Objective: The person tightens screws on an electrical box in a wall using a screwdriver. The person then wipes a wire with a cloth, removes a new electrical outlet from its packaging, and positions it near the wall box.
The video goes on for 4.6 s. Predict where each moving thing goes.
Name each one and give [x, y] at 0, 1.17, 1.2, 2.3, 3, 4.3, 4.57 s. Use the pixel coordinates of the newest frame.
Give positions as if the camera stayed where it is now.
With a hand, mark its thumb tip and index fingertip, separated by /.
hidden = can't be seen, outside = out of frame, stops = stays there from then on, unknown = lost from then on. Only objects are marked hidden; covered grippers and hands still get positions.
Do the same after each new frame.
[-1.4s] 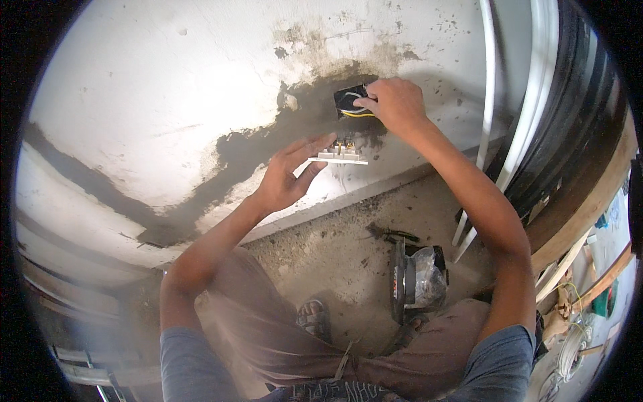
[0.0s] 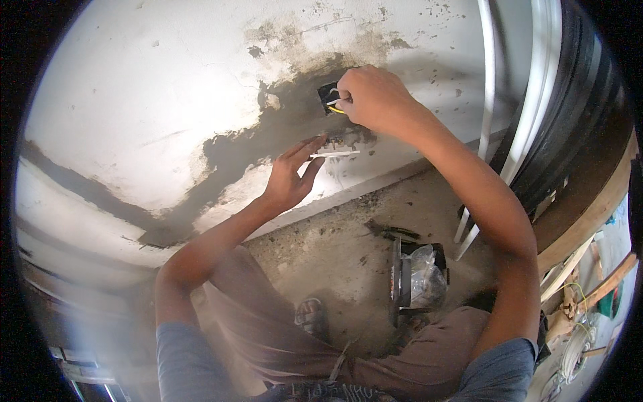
white electrical outlet: [335, 150] [339, 159] [339, 157] [342, 164] stops
white wire: [332, 103] [327, 118] stops
left hand: [321, 161]/[325, 136] [329, 169]/[331, 150] [328, 169]/[330, 150] [331, 171]/[336, 155] stops
right hand: [345, 99]/[353, 96] [323, 129]/[328, 125] [321, 129]/[327, 125] [345, 110]/[355, 107] [347, 92]/[362, 101] [341, 102]/[341, 105] [347, 97]/[346, 101]

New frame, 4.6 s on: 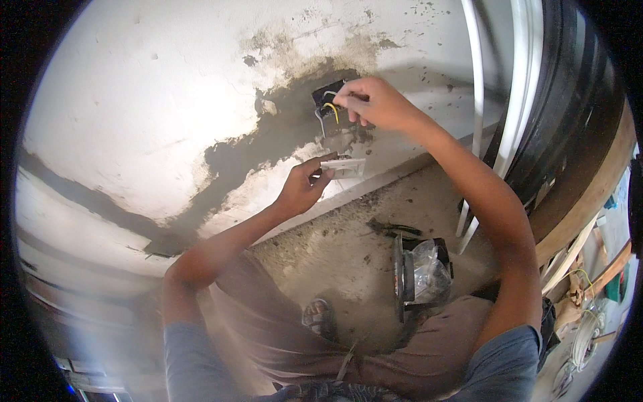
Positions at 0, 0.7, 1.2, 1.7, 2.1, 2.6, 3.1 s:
white electrical outlet: [343, 165] [344, 167] [349, 175] [329, 161] [340, 163] [372, 157] [377, 149]
white wire: [320, 120] [320, 120] [320, 119] [329, 105] [335, 107] stops
left hand: [332, 174]/[335, 159] [333, 174]/[336, 157] [337, 181]/[341, 164] [319, 172]/[322, 152] [320, 173]/[329, 142] [352, 167]/[353, 149] [363, 163]/[356, 134]
right hand: [341, 100]/[341, 103] [342, 105]/[340, 107] [322, 127]/[333, 125] [337, 103]/[350, 109] [361, 158]/[356, 134] [388, 177]/[375, 139] [396, 168]/[386, 137]

